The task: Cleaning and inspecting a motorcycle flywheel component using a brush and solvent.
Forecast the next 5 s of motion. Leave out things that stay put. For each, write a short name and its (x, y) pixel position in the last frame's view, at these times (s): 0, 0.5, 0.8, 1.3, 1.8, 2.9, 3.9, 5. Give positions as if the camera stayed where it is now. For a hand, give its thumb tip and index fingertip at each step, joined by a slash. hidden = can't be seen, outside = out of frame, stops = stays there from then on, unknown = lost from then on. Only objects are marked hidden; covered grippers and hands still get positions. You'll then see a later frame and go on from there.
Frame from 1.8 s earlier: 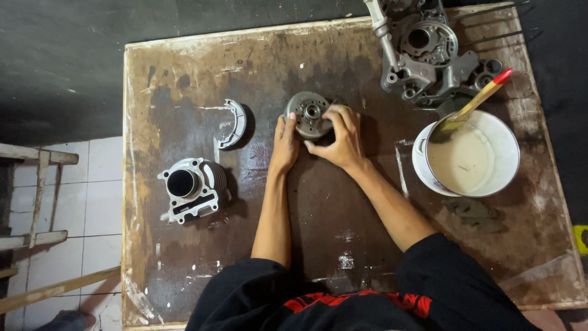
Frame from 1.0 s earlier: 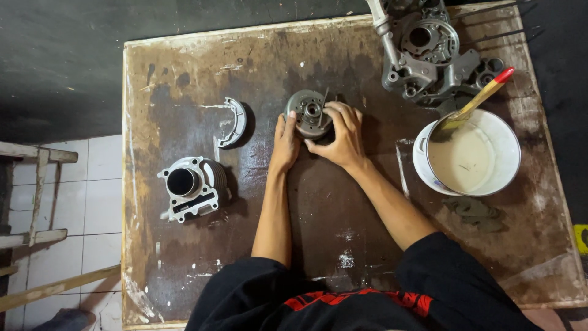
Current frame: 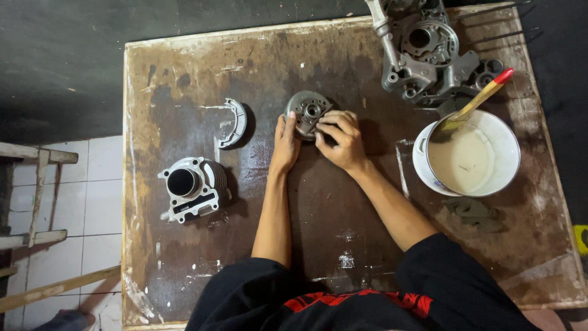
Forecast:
small folded piece of grey sandpaper: (323, 116) (327, 114) (326, 114) (331, 126) (486, 141) (330, 122) (306, 118) (309, 115)
right hand: (320, 130)/(320, 123) (323, 127)/(323, 120) (322, 131)/(322, 123) (331, 131)/(332, 126) (495, 135)/(502, 127) (331, 129)/(332, 118) (298, 143)/(303, 116) (296, 143)/(306, 113)

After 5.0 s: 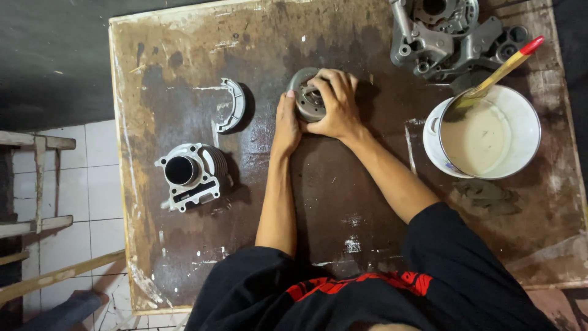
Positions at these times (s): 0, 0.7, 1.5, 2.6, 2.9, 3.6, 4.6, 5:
small folded piece of grey sandpaper: (312, 87) (307, 87) (310, 83) (313, 82) (312, 79) (312, 74) (311, 86) (310, 83)
left hand: (289, 93)/(303, 92) (291, 94)/(304, 93) (287, 94)/(302, 93) (290, 94)/(303, 93) (290, 95)/(302, 92) (291, 94)/(303, 91) (302, 104)/(302, 92) (303, 107)/(303, 92)

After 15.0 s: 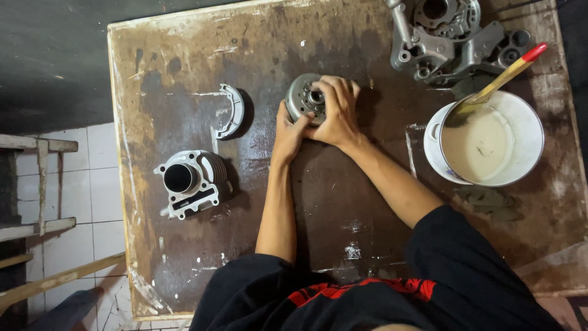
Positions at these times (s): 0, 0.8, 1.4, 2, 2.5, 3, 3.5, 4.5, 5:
right hand: (299, 121)/(314, 84) (300, 123)/(307, 98) (300, 120)/(314, 88) (300, 122)/(311, 93) (299, 121)/(313, 87) (300, 120)/(311, 93) (300, 121)/(306, 101) (298, 117)/(312, 89) (301, 120)/(310, 99)

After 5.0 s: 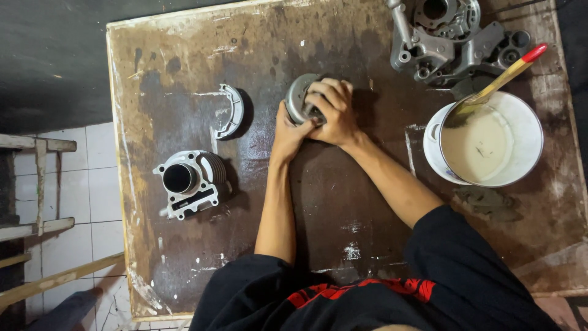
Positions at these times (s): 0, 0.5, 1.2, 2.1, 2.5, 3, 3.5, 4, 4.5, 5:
left hand: (314, 119)/(302, 99) (314, 119)/(302, 98) (313, 118)/(302, 99) (287, 107)/(295, 97) stops

